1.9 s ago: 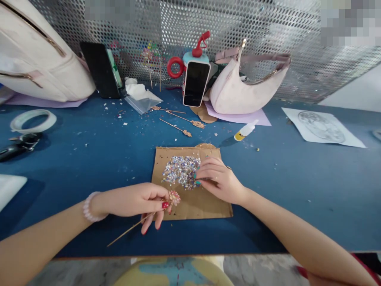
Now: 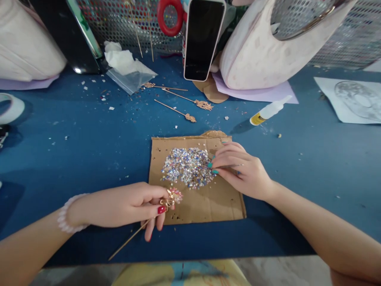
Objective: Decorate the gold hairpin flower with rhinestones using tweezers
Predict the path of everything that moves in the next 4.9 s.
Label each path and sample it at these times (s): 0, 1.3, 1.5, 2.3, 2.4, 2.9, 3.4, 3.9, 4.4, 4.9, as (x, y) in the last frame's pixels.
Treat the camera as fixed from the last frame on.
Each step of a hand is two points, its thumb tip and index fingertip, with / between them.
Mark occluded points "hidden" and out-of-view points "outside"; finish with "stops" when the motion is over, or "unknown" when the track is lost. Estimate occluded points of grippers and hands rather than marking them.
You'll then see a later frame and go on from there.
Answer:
left hand: (171, 212)/(161, 221) (168, 214)/(162, 218) (168, 214)/(168, 214) (171, 211)/(168, 214) (171, 212)/(168, 214) (169, 212)/(162, 216) (167, 213)/(166, 217) (165, 214)/(168, 216) (166, 217)/(171, 216) (165, 212)/(167, 216)
right hand: (213, 164)/(209, 171) (210, 169)/(206, 177) (210, 169)/(207, 177) (213, 168)/(211, 178) (213, 170)/(211, 179) (215, 166)/(210, 176) (215, 166)/(213, 174) (218, 163)/(211, 170) (216, 166)/(209, 175) (213, 169)/(212, 177)

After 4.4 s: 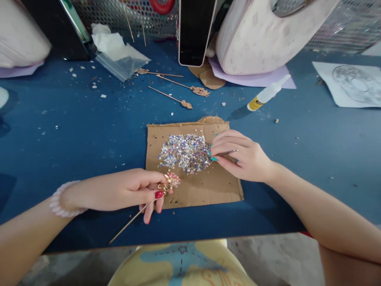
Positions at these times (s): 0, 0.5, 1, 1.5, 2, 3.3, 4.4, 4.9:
left hand: (164, 202)/(170, 201) (163, 198)/(166, 202) (166, 201)/(171, 201) (168, 198)/(167, 201) (166, 200)/(166, 202) (165, 201)/(170, 201) (164, 197)/(162, 206) (165, 199)/(161, 206)
right hand: (214, 152)/(207, 159) (210, 153)/(209, 162) (212, 153)/(210, 161) (207, 152)/(204, 158) (208, 148)/(202, 152) (207, 152)/(202, 158) (209, 152)/(205, 160) (207, 153)/(200, 159)

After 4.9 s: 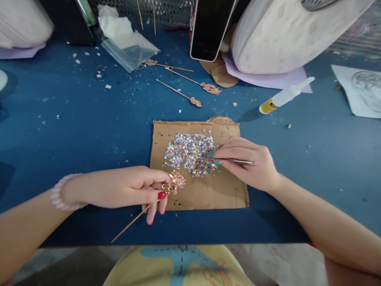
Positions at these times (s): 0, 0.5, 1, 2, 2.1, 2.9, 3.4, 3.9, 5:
metal tweezers: (232, 160) (229, 158) (228, 156) (223, 155) (222, 155) (225, 153) (230, 155) (226, 156) (231, 151)
left hand: (168, 200)/(163, 206) (172, 200)/(169, 203) (170, 200)/(169, 203) (175, 198)/(168, 200) (175, 198)/(172, 197) (173, 200)/(171, 197) (171, 198)/(174, 196) (170, 198)/(175, 197) (169, 197)/(172, 199)
right hand: (214, 155)/(207, 162) (217, 154)/(206, 159) (214, 151)/(205, 157) (211, 150)/(203, 157) (211, 150)/(202, 157) (213, 149)/(203, 155) (217, 151)/(207, 157) (214, 151)/(206, 158) (219, 147)/(210, 153)

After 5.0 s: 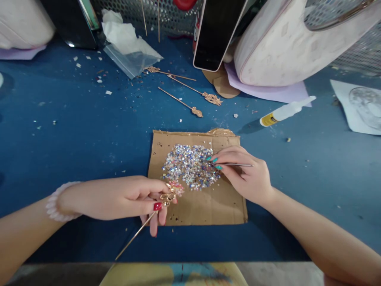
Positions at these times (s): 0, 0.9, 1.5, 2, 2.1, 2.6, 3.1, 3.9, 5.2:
metal tweezers: (230, 164) (237, 163) (240, 158) (237, 159) (236, 158) (235, 160) (235, 162) (234, 165) (234, 166)
right hand: (219, 159)/(209, 165) (222, 159)/(215, 164) (223, 156)/(219, 158) (221, 158)/(217, 160) (221, 158)/(217, 161) (220, 158)/(215, 162) (220, 159)/(215, 164) (220, 161)/(214, 166) (220, 160)/(214, 168)

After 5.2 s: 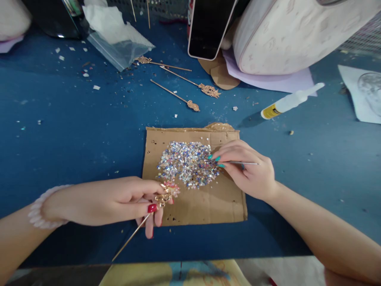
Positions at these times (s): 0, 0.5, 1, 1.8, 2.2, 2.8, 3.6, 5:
metal tweezers: (233, 163) (234, 163) (234, 161) (236, 164) (236, 166) (235, 170) (234, 169) (238, 188)
left hand: (161, 213)/(166, 215) (162, 213)/(169, 215) (161, 214)/(163, 218) (160, 212)/(163, 222) (160, 212)/(163, 222) (159, 213)/(165, 218) (157, 213)/(160, 221) (164, 213)/(166, 220)
right hand: (218, 157)/(211, 165) (220, 157)/(211, 164) (219, 156)/(211, 164) (220, 161)/(214, 167) (219, 162)/(215, 169) (219, 163)/(216, 172) (218, 164)/(213, 171) (212, 184)/(211, 195)

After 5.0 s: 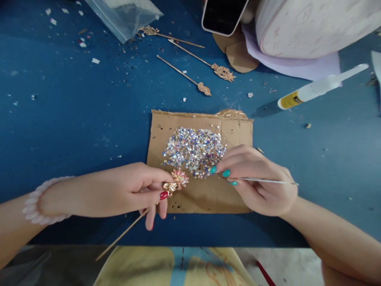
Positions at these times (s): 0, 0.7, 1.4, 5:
gold hairpin with pink flower: (149, 209) (130, 225) (172, 201) (171, 186)
metal tweezers: (253, 180) (235, 208) (231, 215) hidden
left hand: (168, 201)/(170, 208) (167, 210)/(173, 219) (162, 203)/(173, 218) (163, 200)/(181, 183)
right hand: (222, 175)/(221, 186) (207, 191)/(204, 202) (205, 194)/(199, 212) unknown

